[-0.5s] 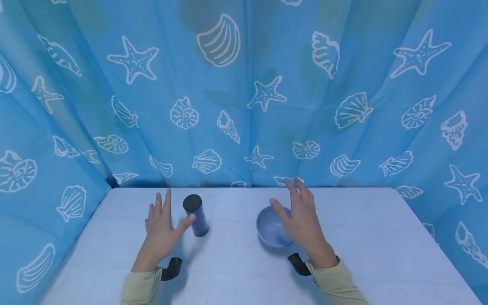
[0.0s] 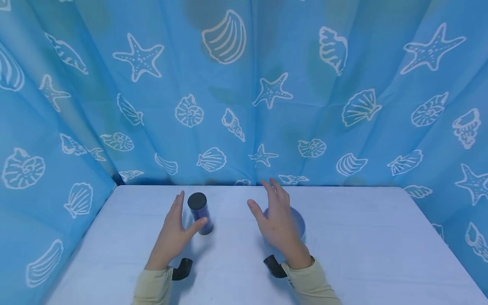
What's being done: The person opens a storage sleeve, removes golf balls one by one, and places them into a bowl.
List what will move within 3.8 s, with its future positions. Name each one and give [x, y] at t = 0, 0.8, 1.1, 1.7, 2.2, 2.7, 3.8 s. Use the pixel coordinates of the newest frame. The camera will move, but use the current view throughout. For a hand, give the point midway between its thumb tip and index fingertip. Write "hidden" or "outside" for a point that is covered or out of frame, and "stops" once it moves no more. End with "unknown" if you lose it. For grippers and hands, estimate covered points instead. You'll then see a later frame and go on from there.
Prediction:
round black cap: [197, 201] [197, 200] [197, 200] [200, 200] [208, 203] [214, 205] [221, 210]
left hand: [199, 202] [211, 209] [210, 209] [212, 209] [214, 208] [214, 209] [218, 211]
right hand: [259, 189] [232, 194] [227, 198] [227, 198] [223, 201] [222, 202] [223, 206]

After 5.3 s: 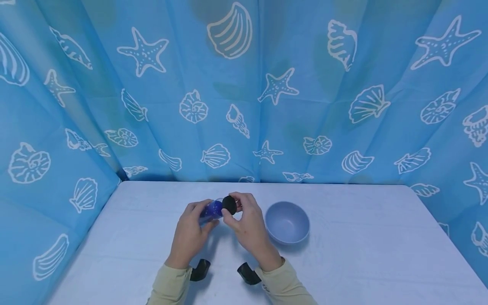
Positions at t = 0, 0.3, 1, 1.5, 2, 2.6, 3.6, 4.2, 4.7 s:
round black cap: [230, 205] [231, 205] [235, 208] [234, 215] [234, 222] [235, 225] stops
right hand: [231, 200] [232, 199] [236, 202] [235, 210] [236, 218] [236, 221] [236, 204] [237, 195] [236, 194]

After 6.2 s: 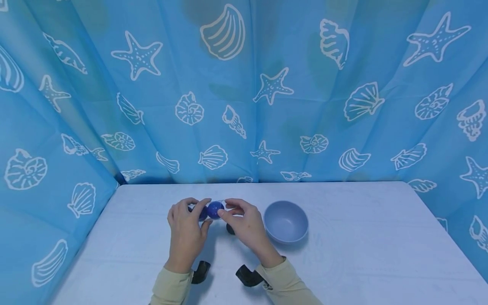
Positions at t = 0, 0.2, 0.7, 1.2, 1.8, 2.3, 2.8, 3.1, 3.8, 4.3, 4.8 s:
blue golf ball: [215, 210] [215, 210] [213, 211] [223, 212] [225, 208] [229, 204] [235, 201] [240, 201] [259, 205] [271, 205] [276, 209]
right hand: [227, 202] [227, 202] [226, 205] [226, 206] [229, 203] [232, 199] [237, 195] [242, 197] [262, 201] [273, 201] [278, 205]

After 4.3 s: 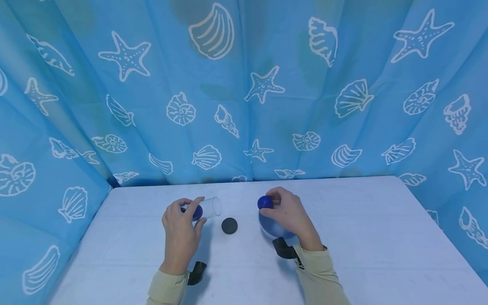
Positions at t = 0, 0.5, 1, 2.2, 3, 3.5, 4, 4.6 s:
blue golf ball: [265, 203] [270, 207] [272, 211] hidden [279, 222] stops
right hand: [267, 199] [272, 203] [273, 208] [274, 207] [275, 194] [264, 190] [253, 192] [239, 198]

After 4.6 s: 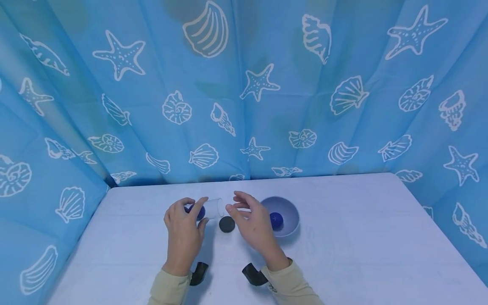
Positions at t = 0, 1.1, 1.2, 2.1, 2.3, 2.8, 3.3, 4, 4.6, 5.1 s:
blue golf ball: [198, 212] [198, 212] [198, 211] [217, 213] [220, 213] [221, 212] [222, 211] [228, 207] [234, 205] [241, 202]
blue golf ball: [187, 209] hidden hidden [194, 210] [204, 213] [206, 212] [191, 210] [187, 211] stops
right hand: [235, 196] [226, 205] [226, 206] [226, 208] [226, 208] [227, 207] [228, 206] [235, 202] [239, 201] [246, 197]

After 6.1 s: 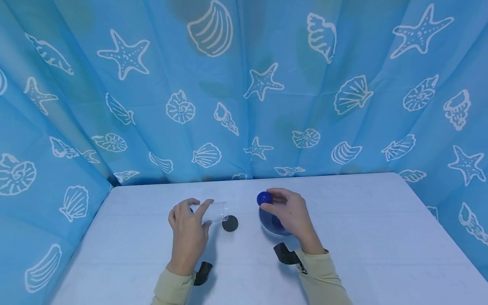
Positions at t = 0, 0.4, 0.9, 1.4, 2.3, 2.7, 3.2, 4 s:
blue golf ball: [265, 200] [268, 202] [273, 205] [273, 207] [271, 214] [271, 214] [270, 217] hidden
right hand: [268, 195] [271, 198] [275, 201] [275, 203] [273, 207] [273, 203] [271, 197] [259, 198]

